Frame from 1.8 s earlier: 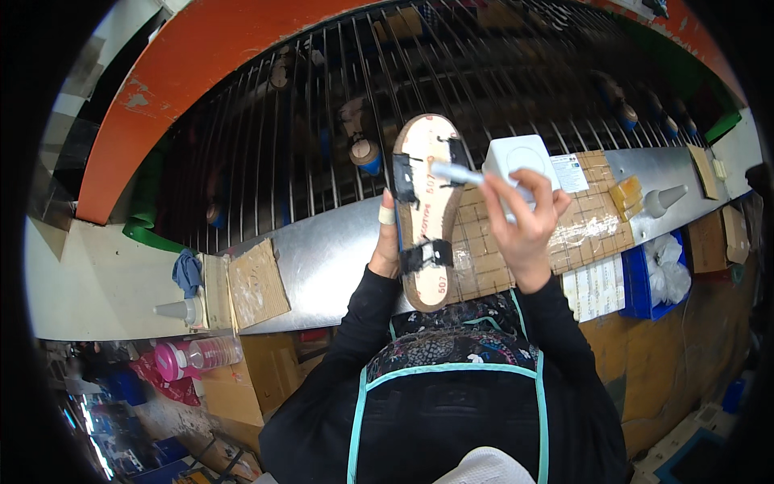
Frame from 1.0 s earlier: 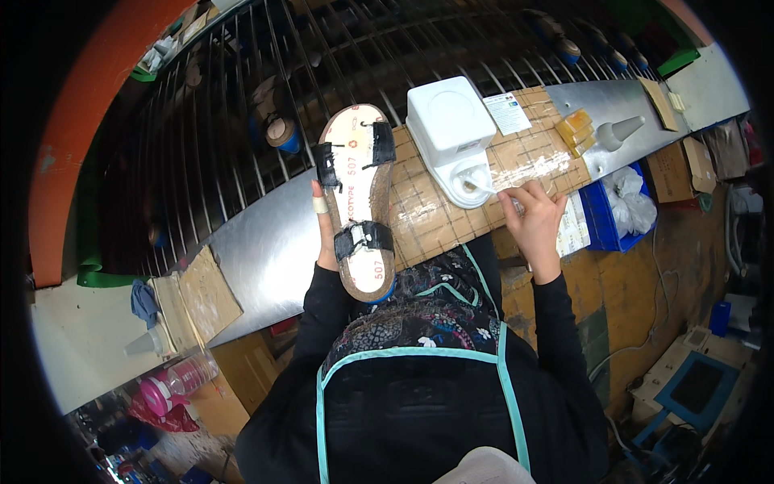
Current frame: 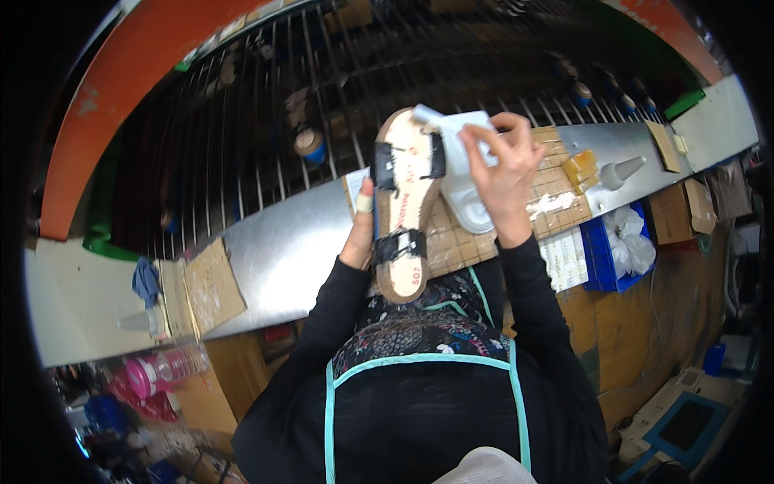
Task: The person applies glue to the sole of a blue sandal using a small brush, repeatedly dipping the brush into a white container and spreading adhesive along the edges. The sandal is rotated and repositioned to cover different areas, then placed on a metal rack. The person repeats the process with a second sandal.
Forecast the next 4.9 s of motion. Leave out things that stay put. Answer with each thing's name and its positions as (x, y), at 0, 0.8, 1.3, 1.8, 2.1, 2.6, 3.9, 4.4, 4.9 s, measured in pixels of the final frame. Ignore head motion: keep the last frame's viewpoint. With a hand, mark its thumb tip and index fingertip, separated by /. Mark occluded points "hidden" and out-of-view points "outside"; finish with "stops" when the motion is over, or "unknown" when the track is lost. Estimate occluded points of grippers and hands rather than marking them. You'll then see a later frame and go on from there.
sandal on blue last: (405, 203) (515, 93) (512, 77) (511, 86) stops
white glue brush: (457, 131) (532, 88) (551, 79) (599, 102) (569, 56) (579, 65) (514, 234) stops
grey plastic cone: (619, 173) (619, 173) (619, 173) (619, 173) (619, 173) (619, 173) (617, 169) (528, 189) (488, 185)
second sandal on blue last: (574, 85) (574, 85) (574, 85) (568, 79) (545, 48) hidden hidden hidden hidden
strip of white tape: (364, 203) (362, 178) (274, 292) (274, 289) (274, 287) (273, 284) (297, 278) stops
left hand: (360, 174)/(406, 175) (363, 153)/(358, 129) (266, 280)/(238, 283) (273, 273)/(238, 281) (271, 281)/(237, 284) (266, 276)/(240, 275) (289, 267)/(261, 260) stops
right hand: (463, 139)/(468, 132) (555, 121)/(551, 121) (513, 100)/(535, 95) (580, 88)/(583, 103) (552, 46)/(545, 46) (577, 63)/(563, 70) (624, 152)/(647, 155) (530, 187)/(565, 152) (483, 192)/(518, 135)

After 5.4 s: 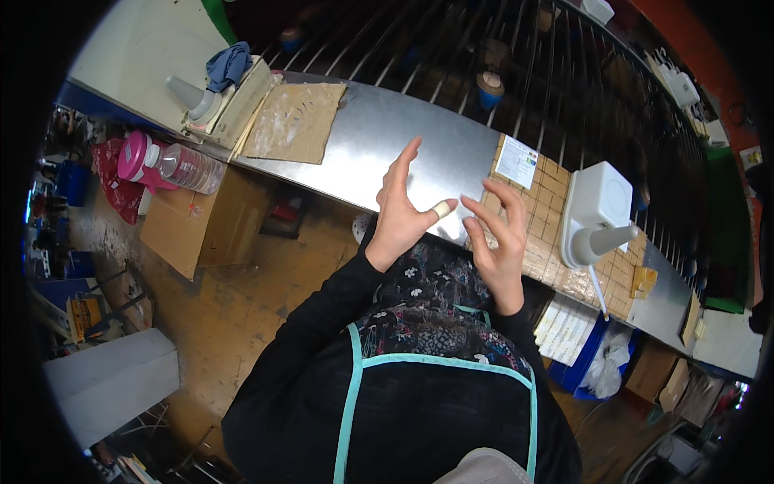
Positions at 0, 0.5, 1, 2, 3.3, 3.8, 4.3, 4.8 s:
strip of white tape: (441, 209) (489, 266) (497, 277) (514, 293) (641, 187) (628, 190) hidden hidden
left hand: (454, 202)/(416, 140) (497, 272)/(426, 302) (499, 288)/(474, 308) (531, 324)/(564, 344) (573, 209)/(594, 185) (592, 174)/(627, 186) (587, 173)/(618, 181) (430, 191)/(431, 158)
right hand: (465, 217)/(465, 204) (504, 258)/(501, 249) (476, 265)/(469, 272) (513, 242)/(512, 240) (646, 189)/(651, 188) (631, 193)/(636, 191) (627, 225)/(656, 202) (605, 292)/(606, 259)

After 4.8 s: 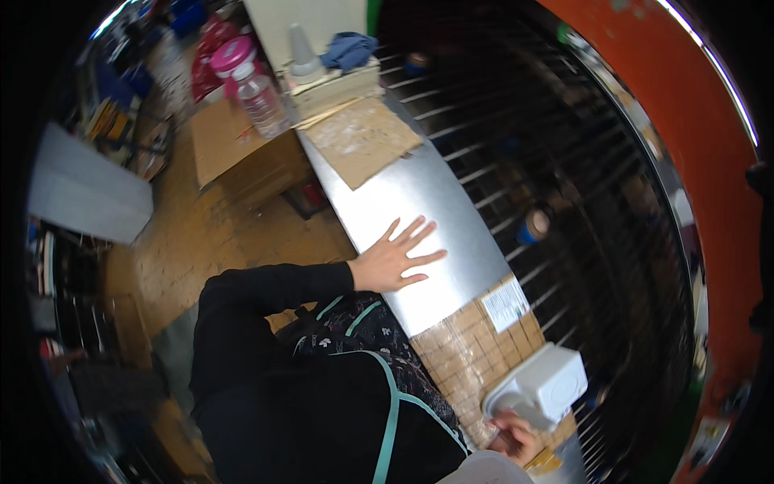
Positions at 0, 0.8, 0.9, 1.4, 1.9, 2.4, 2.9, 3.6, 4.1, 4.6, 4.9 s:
brown cardboard shoe box: hidden (208, 46) (208, 46) (208, 46) (208, 46) (208, 46) (218, 38) (221, 27) (214, 13) stops
left hand: (424, 277)/(445, 252) (348, 228)/(350, 228) (257, 188)/(266, 181) (156, 287)/(162, 283) (118, 262)/(127, 261) (98, 179)/(102, 176) (206, 63)/(211, 75) (205, 48)/(207, 50) (185, 61)/(195, 58) (190, 54)/(198, 47) (199, 46)/(211, 36)
right hand: (494, 453)/(514, 429) (297, 188)/(301, 183) (247, 190)/(248, 180) (179, 211)/(182, 211) (118, 213)/(123, 213) (119, 163)/(125, 160) (183, 96)/(187, 98) (226, 51)/(238, 57) (187, 42)/(209, 28) (199, 38)/(210, 36) (206, 37)/(216, 41)

